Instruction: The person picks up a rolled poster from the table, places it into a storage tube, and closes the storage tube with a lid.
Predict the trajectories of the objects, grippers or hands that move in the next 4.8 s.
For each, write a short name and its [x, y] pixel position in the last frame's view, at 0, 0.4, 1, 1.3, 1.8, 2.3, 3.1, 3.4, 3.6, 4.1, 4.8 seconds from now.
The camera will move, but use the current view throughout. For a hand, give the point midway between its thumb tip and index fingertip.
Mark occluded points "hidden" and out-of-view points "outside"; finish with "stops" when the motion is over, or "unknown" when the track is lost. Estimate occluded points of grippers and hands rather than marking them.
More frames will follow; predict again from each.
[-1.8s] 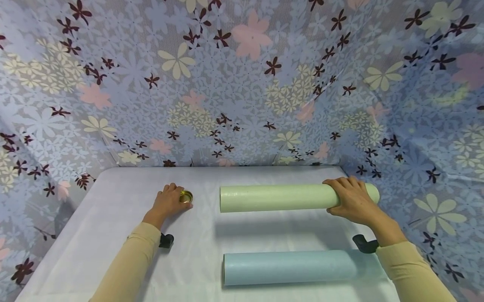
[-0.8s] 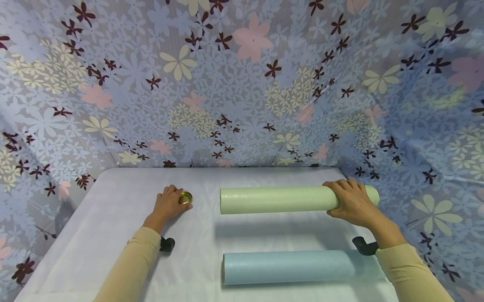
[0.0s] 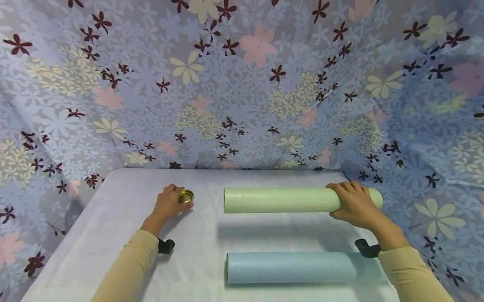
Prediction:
gold metal lid: [186, 196] [186, 193] [183, 188] [183, 186] [187, 185] [190, 184] [198, 185] [201, 186] [203, 187] [208, 190] [219, 193]
left hand: [195, 195] [195, 192] [195, 185] [195, 184] [199, 182] [201, 181] [205, 183] [207, 185] [209, 186] [215, 189] [225, 191]

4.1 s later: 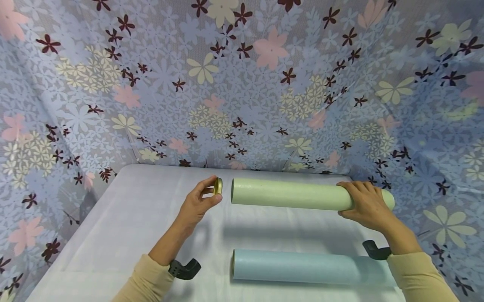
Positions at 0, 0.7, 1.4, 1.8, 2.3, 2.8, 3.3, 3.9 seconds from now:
gold metal lid: [218, 186] [228, 189] stops
left hand: [224, 186] [234, 188] [237, 189] stops

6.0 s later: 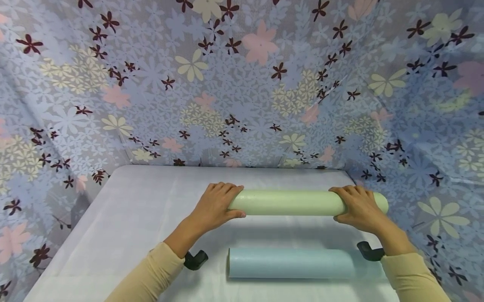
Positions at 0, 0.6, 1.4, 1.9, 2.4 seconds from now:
light green storage tube: [306, 203] [304, 213] [300, 223] [298, 226] [297, 229]
left hand: [251, 201] [251, 209] [250, 219] [250, 222] [251, 224]
right hand: [337, 203] [333, 212] [329, 224] [329, 227] [330, 231]

